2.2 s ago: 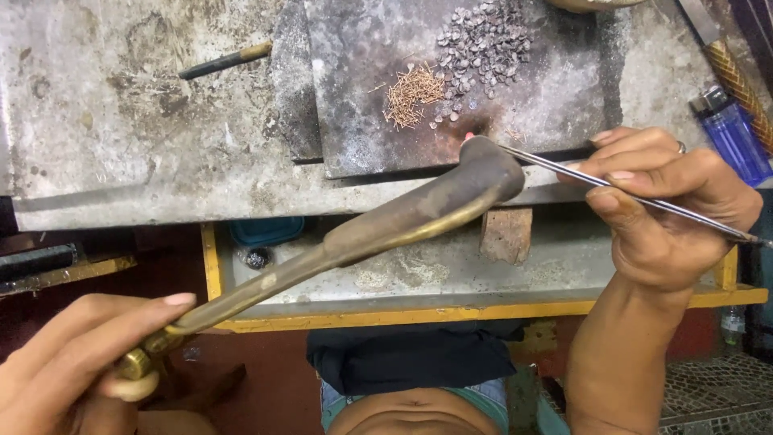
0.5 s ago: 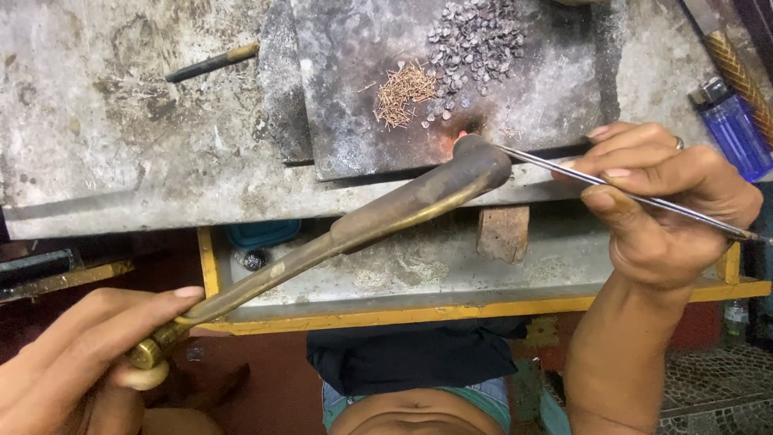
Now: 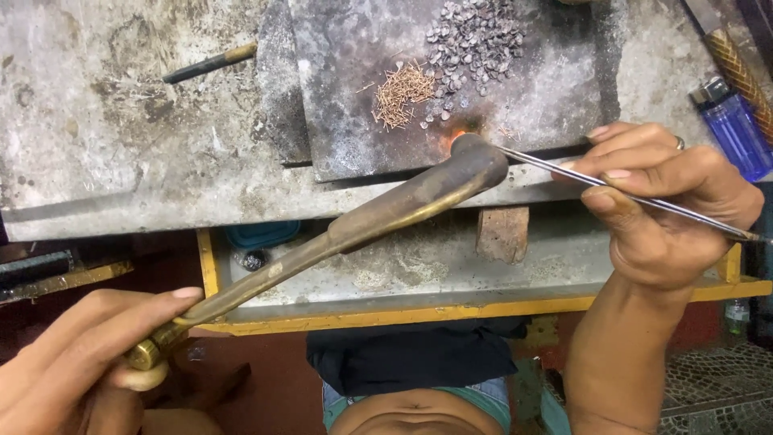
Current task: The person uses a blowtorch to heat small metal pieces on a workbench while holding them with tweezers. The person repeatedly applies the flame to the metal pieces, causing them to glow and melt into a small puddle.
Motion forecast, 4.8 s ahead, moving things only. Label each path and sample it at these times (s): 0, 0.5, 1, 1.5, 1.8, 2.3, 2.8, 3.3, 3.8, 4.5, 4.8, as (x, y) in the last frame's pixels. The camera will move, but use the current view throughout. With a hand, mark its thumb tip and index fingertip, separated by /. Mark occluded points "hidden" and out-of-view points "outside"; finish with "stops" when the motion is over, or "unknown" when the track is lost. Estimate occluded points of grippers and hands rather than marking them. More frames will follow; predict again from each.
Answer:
brass blowtorch: (348, 236) (347, 235) (330, 233) (279, 226) (264, 226) (252, 219) (250, 206) (241, 221) (255, 230) (350, 248) (342, 259)
steel tweezers: (628, 195) (626, 193) (627, 193) (621, 189) (624, 190) (666, 179) outside (598, 195) (590, 193) (624, 193) (617, 188)
left hand: (147, 350)/(194, 295) (139, 342)/(192, 296) (113, 351)/(177, 299) (102, 359)/(136, 307) (86, 368)/(123, 311) (83, 375)/(113, 319) (69, 370)/(105, 317) (68, 373)/(105, 321) (79, 358)/(122, 319) (138, 327)/(191, 304) (108, 375)/(182, 309)
right hand: (587, 188)/(623, 188) (585, 186)/(619, 188) (585, 185)/(622, 186) (586, 186)/(621, 190) (588, 185)/(621, 189) (648, 170)/(688, 170) outside (548, 184)/(582, 183) (541, 182)/(571, 186) (589, 194)/(631, 183) (588, 194)/(635, 180)

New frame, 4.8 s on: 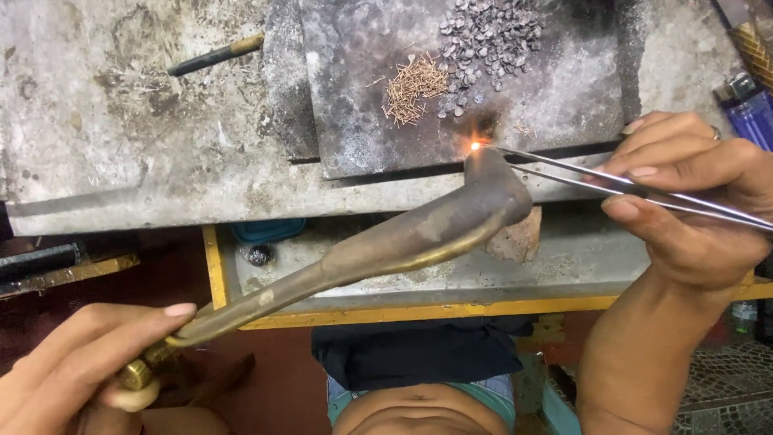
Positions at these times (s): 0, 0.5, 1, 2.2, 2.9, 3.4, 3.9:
brass blowtorch: (350, 260) (350, 259) (338, 279) (312, 298) (355, 274) (331, 288) (303, 289)
steel tweezers: (638, 191) (629, 190) (630, 188) (626, 196) (624, 196) (625, 198) (620, 193)
left hand: (115, 376)/(189, 310) (122, 363)/(185, 306) (121, 368)/(170, 315) (109, 406)/(129, 330) (142, 360)/(184, 311) (118, 380)/(155, 323) (110, 417)/(130, 331)
right hand: (606, 197)/(657, 183) (601, 196)/(649, 182) (607, 193)/(647, 181) (601, 204)/(634, 187) (602, 205)/(635, 186) (603, 208)/(633, 191) (596, 202)/(629, 184)

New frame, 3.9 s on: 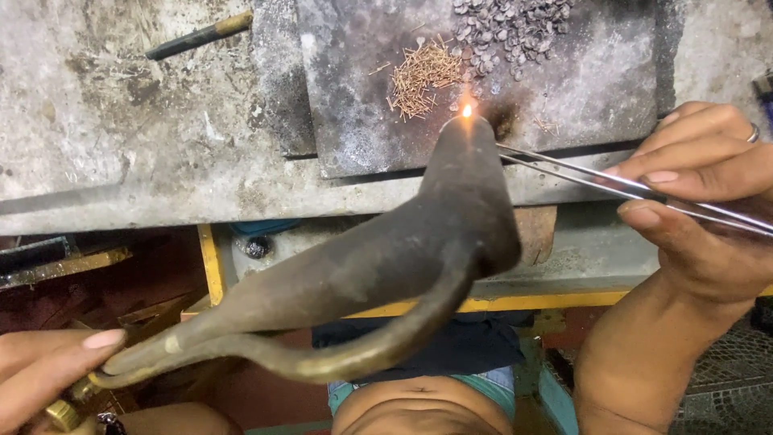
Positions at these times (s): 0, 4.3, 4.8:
steel tweezers: (652, 198) (717, 157) (715, 140)
right hand: (623, 207)/(663, 188) (747, 153)/(742, 171) (755, 133)/outside

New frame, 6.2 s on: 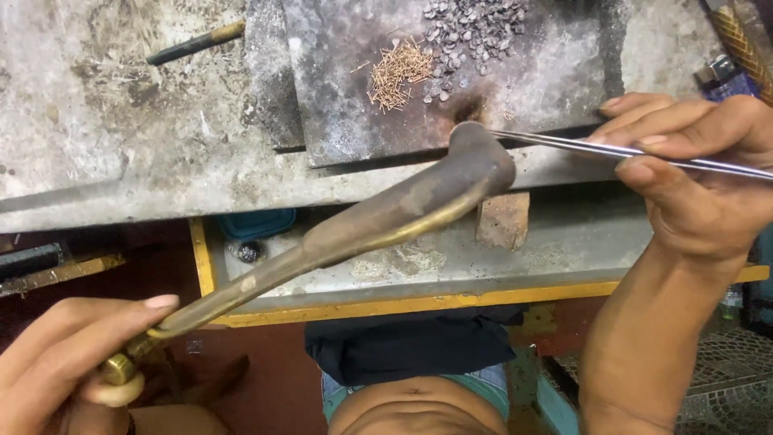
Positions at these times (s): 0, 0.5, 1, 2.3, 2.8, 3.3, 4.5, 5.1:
brass blowtorch: (329, 242) (345, 257) (356, 265) (367, 273) (367, 265) (374, 251) (358, 255) (346, 265)
steel tweezers: (640, 155) (634, 156) (631, 156) (625, 156) stops
left hand: (104, 368)/(165, 306) (123, 362)/(167, 304) (129, 366)/(170, 309) (130, 368)/(167, 314) (140, 360)/(178, 302) (182, 336)/(189, 285) (136, 364)/(166, 299) (110, 397)/(141, 312)
right hand: (624, 161)/(663, 149) (624, 164)/(656, 149) (624, 167)/(650, 151) (629, 168)/(641, 149) (626, 171)/(637, 152) stops

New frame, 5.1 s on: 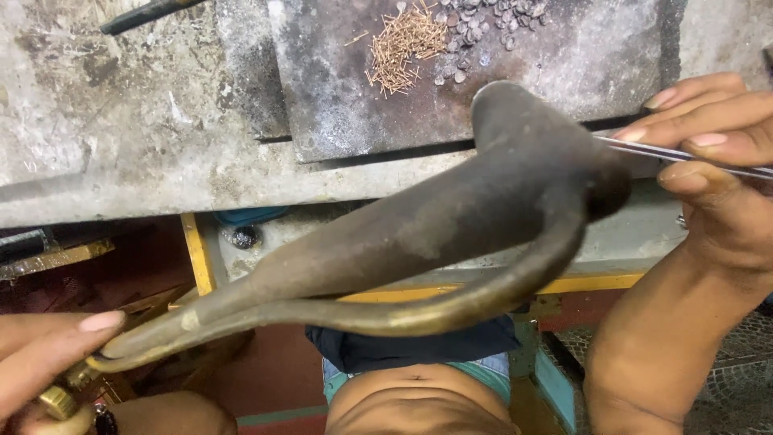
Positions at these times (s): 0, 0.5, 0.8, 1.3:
brass blowtorch: (344, 260) (363, 239) (361, 229) (252, 204)
steel tweezers: (676, 156) (678, 155) (677, 155) (758, 140)
left hand: (91, 408)/(117, 318) (114, 350)/(168, 298) (111, 341)/(173, 290) (59, 381)/(91, 309)
right hand: (671, 171)/(689, 148) (666, 176)/(691, 151) (668, 176)/(694, 149) outside

